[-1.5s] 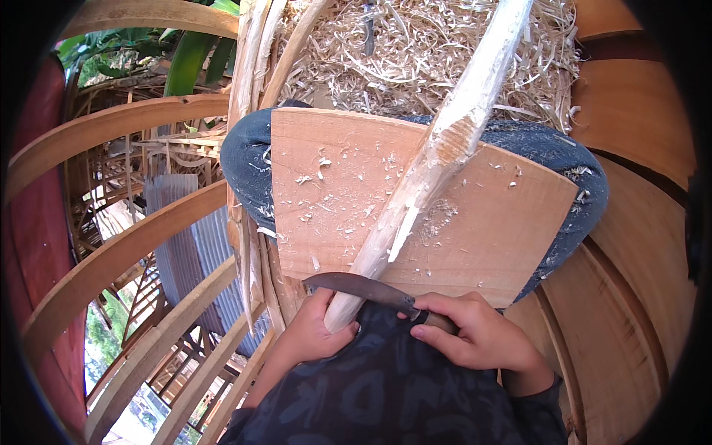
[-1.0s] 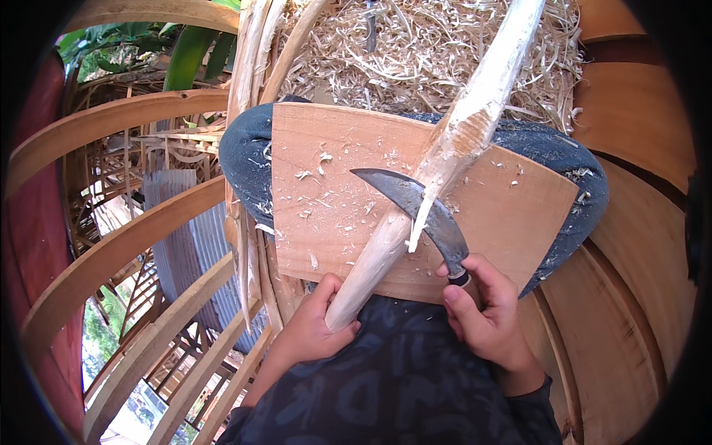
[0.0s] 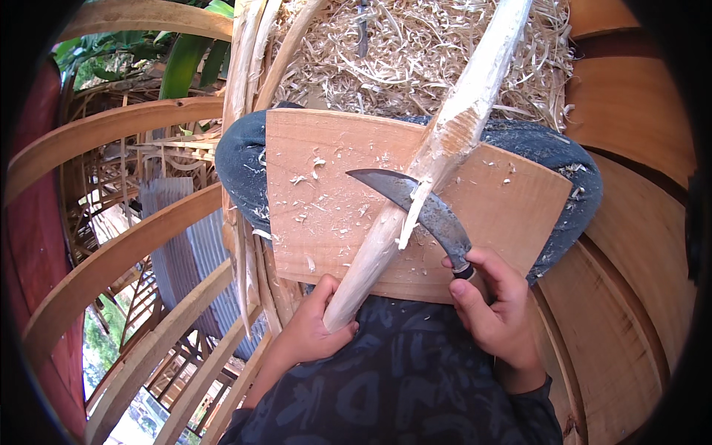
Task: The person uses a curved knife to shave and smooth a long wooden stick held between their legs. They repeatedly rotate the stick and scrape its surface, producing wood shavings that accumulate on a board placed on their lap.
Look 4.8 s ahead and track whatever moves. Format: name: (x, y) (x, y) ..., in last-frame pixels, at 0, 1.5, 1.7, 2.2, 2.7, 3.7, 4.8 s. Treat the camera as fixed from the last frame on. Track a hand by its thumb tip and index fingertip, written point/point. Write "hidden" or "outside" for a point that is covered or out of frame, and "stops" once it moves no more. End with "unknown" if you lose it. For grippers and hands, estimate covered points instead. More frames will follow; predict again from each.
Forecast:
long pale wooden stick: (438, 156) (444, 151) (444, 151) (448, 150) (444, 150) (471, 143) (473, 138)
curved knife with wooden handle: (437, 218) (450, 204) (445, 209) (454, 200) (450, 200) (444, 207) (482, 204)
left hand: (356, 327)/(348, 292) (358, 326)/(351, 289) (356, 324)/(349, 286) (356, 325)/(351, 287) (355, 323)/(351, 286) (363, 323)/(355, 294) (371, 322)/(354, 293)
right hand: (448, 289)/(451, 259) (458, 276)/(465, 245) (449, 271)/(463, 241) (454, 278)/(454, 253) (461, 272)/(462, 245) (455, 280)/(451, 262) (482, 240)/(491, 241)

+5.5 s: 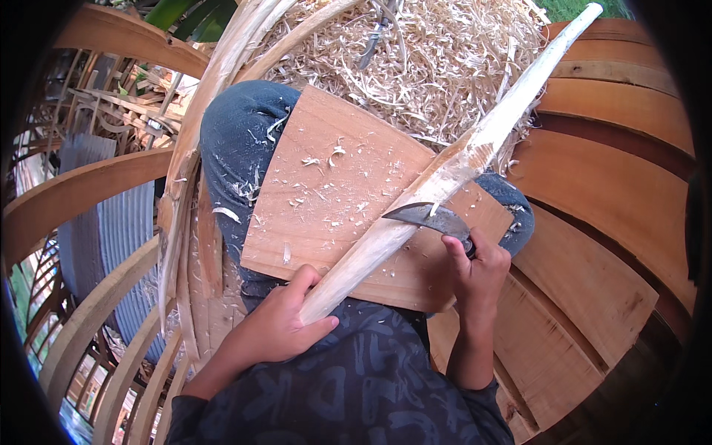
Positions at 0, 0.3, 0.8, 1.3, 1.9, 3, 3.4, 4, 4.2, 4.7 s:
long pale wooden stick: (451, 175) (454, 168) (455, 161) (434, 162) (414, 157) (415, 158) (421, 151) (417, 155) (416, 154) (421, 149)
curved knife with wooden handle: (447, 222) (458, 210) (473, 203) (398, 245) (390, 248) (395, 251) (443, 194) (430, 201) (425, 212) (440, 191)
left hand: (336, 322)/(322, 290) (339, 323)/(324, 287) (336, 321)/(320, 287) (326, 320)/(314, 290) (317, 321)/(313, 281) (319, 320)/(318, 280) (322, 319)/(320, 278) stops
right hand: (437, 237)/(464, 245) (447, 224)/(476, 234) (466, 219)/(475, 236) (415, 271)/(414, 257) (421, 263)/(418, 239) (428, 265)/(424, 250) (444, 243)/(442, 229) (431, 258)/(437, 229) (422, 269)/(422, 243) (440, 255)/(430, 227)

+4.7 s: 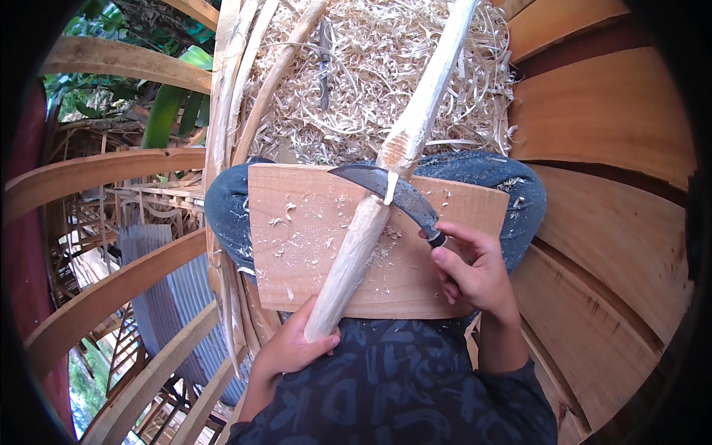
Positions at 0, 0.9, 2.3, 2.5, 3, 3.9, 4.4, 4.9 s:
long pale wooden stick: (397, 162) (403, 169) (414, 160) (414, 158) (420, 150) (420, 155) (420, 157) (420, 147)
curved knife with wooden handle: (409, 200) (393, 268) (386, 261) (418, 202) (438, 186) (381, 253) (421, 229) (441, 183)
left hand: (339, 338)/(338, 299) (340, 341)/(338, 295) (345, 339)/(344, 311) (346, 338)/(345, 314) (347, 339)/(346, 311) (350, 338)/(351, 309) stops
right hand: (424, 262)/(413, 237) (426, 299)/(414, 278) (433, 263)/(426, 248) (433, 262)/(424, 245) (440, 254)/(431, 239) (435, 260)/(426, 243) (432, 291)/(428, 272) (444, 250)/(436, 242)

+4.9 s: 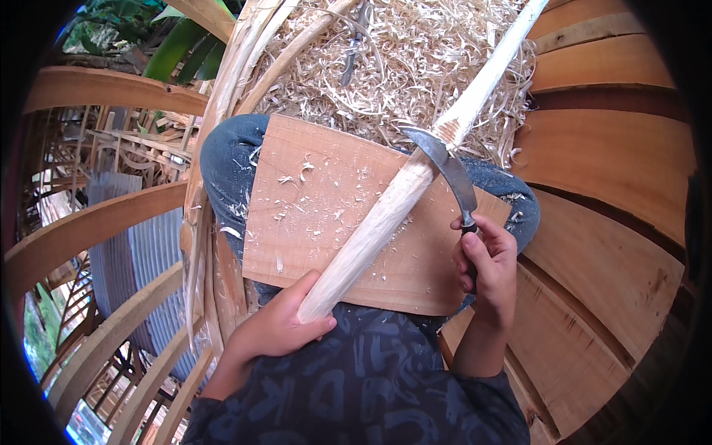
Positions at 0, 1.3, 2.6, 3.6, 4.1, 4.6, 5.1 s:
long pale wooden stick: (439, 142) (428, 150) (416, 149) (409, 154) (411, 149) (407, 153) (424, 152)
curved knife with wooden handle: (457, 180) (443, 189) (453, 185) (390, 252) (454, 185) (437, 194) (434, 197)
left hand: (335, 324)/(337, 288) (330, 321)/(332, 287) (326, 322)/(329, 283) (326, 321)/(327, 281) (325, 321)/(326, 279) (325, 322)/(326, 281) (334, 323)/(334, 290)
right hand: (450, 245)/(440, 235) (435, 239)/(451, 216) (432, 261)/(429, 236) (434, 262)/(426, 234) (450, 245)/(444, 219) (447, 246)/(443, 222) (432, 249)/(436, 233)

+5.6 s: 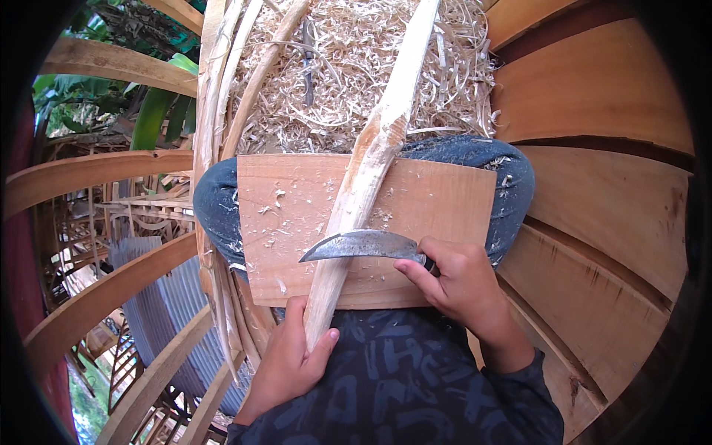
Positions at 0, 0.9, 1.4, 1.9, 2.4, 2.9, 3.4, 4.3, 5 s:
curved knife with wooden handle: (384, 245) (397, 186) (370, 228) (409, 164) (396, 203) (400, 188) (398, 193) (367, 265) (410, 188)
left hand: (333, 334)/(315, 305) (326, 334)/(310, 302) (332, 334)/(309, 296) (338, 334)/(315, 292) (329, 342)/(311, 299) (322, 350)/(308, 306) (323, 351)/(311, 309) (323, 356)/(313, 313) (328, 352)/(315, 308)
right hand: (398, 264)/(425, 262) (398, 208)/(442, 216) (389, 223)/(436, 227) (404, 201)/(444, 210) (412, 263)/(405, 247) (412, 246)/(410, 228) (418, 258)/(404, 237) (411, 286)/(397, 266) (419, 260)/(407, 244)

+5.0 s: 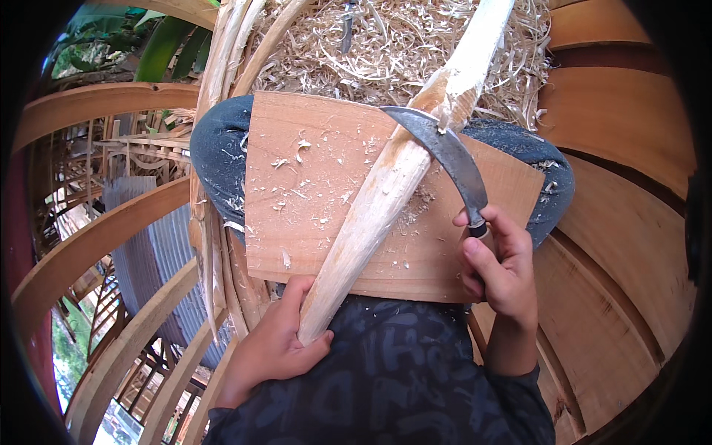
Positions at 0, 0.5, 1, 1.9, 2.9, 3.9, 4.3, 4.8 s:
long pale wooden stick: (432, 120) (428, 130) (437, 126) (441, 130) (440, 123) (433, 128) (425, 135) (411, 129)
curved knife with wooden handle: (463, 171) (584, 155) (406, 243) (516, 149) (459, 163) (609, 160) (445, 200) (444, 171)
left hand: (330, 337)/(322, 284) (333, 336)/(327, 283) (337, 331)/(326, 277) (339, 332)/(331, 278) (343, 328)/(332, 272) (340, 331)/(329, 277) (334, 329)/(318, 278) (325, 329)/(304, 286)
right hand: (457, 256)/(446, 233) (543, 199)/(539, 178) (456, 257)/(448, 236) (529, 204)/(520, 189) (467, 231)/(456, 213) (585, 182)/(578, 163) (472, 251)/(462, 234) (456, 241)/(443, 225)

